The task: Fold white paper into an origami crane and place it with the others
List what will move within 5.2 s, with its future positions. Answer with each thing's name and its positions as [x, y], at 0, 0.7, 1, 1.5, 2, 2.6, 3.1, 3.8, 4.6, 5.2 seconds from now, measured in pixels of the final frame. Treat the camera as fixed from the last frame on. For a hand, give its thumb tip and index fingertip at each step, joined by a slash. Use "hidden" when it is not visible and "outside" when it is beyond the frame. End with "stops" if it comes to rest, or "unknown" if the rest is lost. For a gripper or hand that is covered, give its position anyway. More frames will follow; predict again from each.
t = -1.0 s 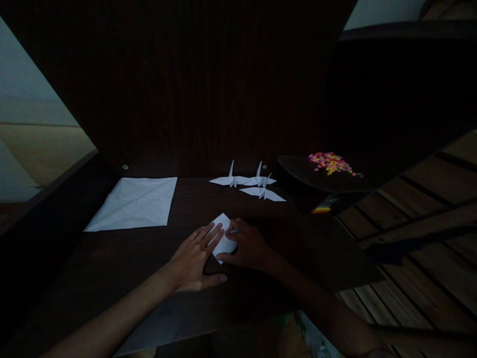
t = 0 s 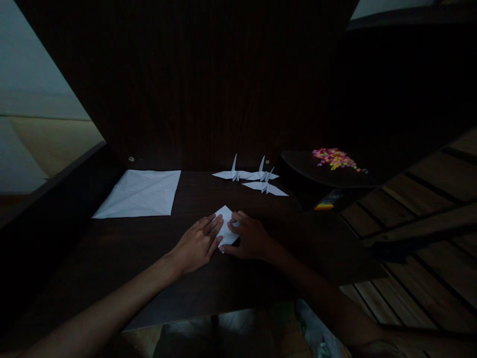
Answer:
folded white origami paper: [225, 227] [225, 229] [226, 228] [218, 224] [217, 226] [225, 222] [221, 228] [226, 244] [225, 226] [229, 237]
left hand: [221, 240]/[226, 224] [223, 245]/[227, 226] [224, 246]/[225, 232] [214, 236]/[221, 223] [208, 233]/[220, 222] [213, 230]/[218, 221] [217, 227]/[218, 226] [218, 227]/[223, 236] [220, 230]/[219, 232] [223, 232]/[222, 237]
right hand: [222, 250]/[227, 230] [236, 233]/[226, 229] [233, 228]/[226, 227] [235, 221]/[223, 219] [229, 223]/[223, 221] [238, 211]/[231, 211] [233, 216]/[228, 206] [232, 226]/[225, 226] [228, 220]/[227, 202] [226, 227]/[224, 206]

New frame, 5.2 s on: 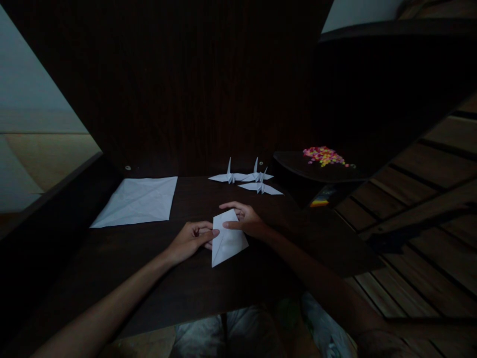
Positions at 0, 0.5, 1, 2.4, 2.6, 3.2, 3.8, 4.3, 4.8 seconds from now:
folded white origami paper: [227, 237] [215, 217] [214, 217] [219, 219] [219, 218] [223, 216] [224, 223] stops
left hand: [222, 232]/[221, 237] [210, 218]/[206, 214] [211, 222]/[209, 215] [221, 241]/[218, 216] [221, 241]/[218, 218] [212, 232]/[214, 226] [209, 232]/[210, 233] [206, 230]/[208, 233] [208, 236]/[210, 239]
right hand: [224, 227]/[221, 208] [222, 224]/[222, 207] [227, 221]/[225, 200] [225, 213]/[228, 211] [225, 212]/[229, 211] [230, 213]/[234, 215] [227, 224]/[229, 225] [226, 223]/[227, 225] [226, 225]/[227, 213]

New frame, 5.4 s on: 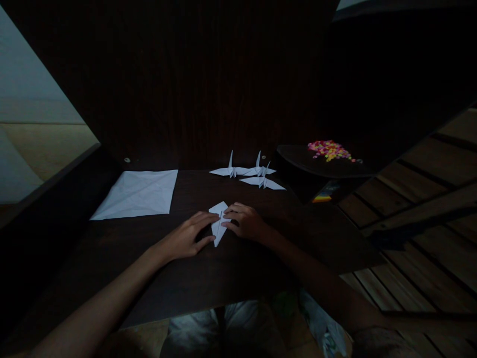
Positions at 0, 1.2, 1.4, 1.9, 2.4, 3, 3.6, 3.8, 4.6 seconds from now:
folded white origami paper: [219, 222] [219, 223] [219, 223] [219, 222] [220, 223] [215, 222] [204, 223] stops
left hand: [213, 238]/[221, 222] [215, 245]/[223, 222] [216, 245]/[223, 221] [215, 242]/[224, 222] [215, 239]/[225, 221] [217, 238]/[223, 217] [214, 231]/[219, 223] stops
right hand: [223, 225]/[222, 222] [221, 243]/[219, 222] [220, 242]/[219, 222] [220, 242]/[219, 222] [220, 241]/[218, 223] [222, 234]/[219, 221] [220, 232]/[216, 228] stops

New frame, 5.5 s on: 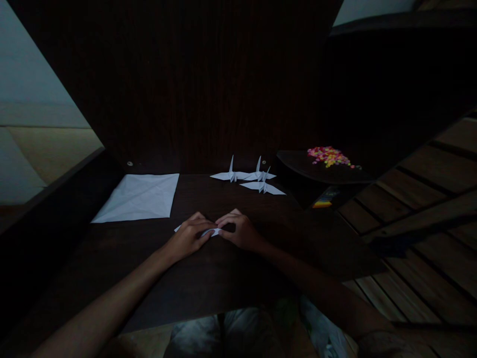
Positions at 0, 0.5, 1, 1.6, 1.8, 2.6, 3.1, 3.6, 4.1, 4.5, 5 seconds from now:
folded white origami paper: [201, 228] [200, 227] [196, 228] [197, 228] [197, 228] [197, 228] [197, 228] [198, 227] [203, 224] [214, 221] [214, 221]
left hand: [215, 233]/[221, 230] [212, 233]/[219, 234] [214, 235]/[221, 234] [214, 238]/[220, 234] [214, 237]/[218, 233] [212, 231]/[214, 232] [211, 231]/[213, 229] [209, 234]/[215, 231] [206, 240]/[223, 235] [210, 235]/[221, 233] [214, 236]/[218, 226]

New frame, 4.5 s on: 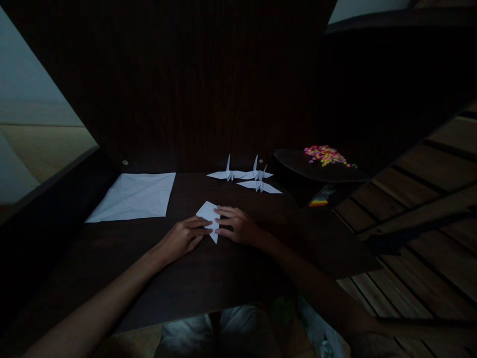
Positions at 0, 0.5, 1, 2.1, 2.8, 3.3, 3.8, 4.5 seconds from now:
left hand: [205, 234]/[217, 232] [210, 235]/[214, 225] [211, 236]/[213, 224] [211, 231]/[213, 224] [210, 231]/[212, 217] [210, 231]/[211, 225] [211, 231]/[215, 222] [210, 231]/[217, 220]

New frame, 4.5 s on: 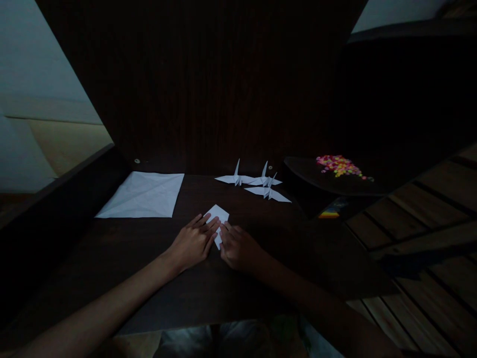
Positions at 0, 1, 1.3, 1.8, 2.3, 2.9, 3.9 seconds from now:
folded white origami paper: [218, 224] [218, 224] [217, 224] [218, 224] [220, 222] [215, 233] [219, 238]
left hand: [216, 236]/[223, 225] [216, 237]/[224, 224] [216, 239]/[224, 221] [221, 244]/[220, 210] [220, 232]/[204, 193] [222, 234]/[220, 235] [218, 231]/[222, 226]
right hand: [219, 247]/[217, 238] [221, 240]/[218, 234] [225, 226]/[224, 211] [221, 226]/[224, 212] [226, 218]/[232, 208] [222, 225]/[222, 214] [229, 225]/[220, 220]

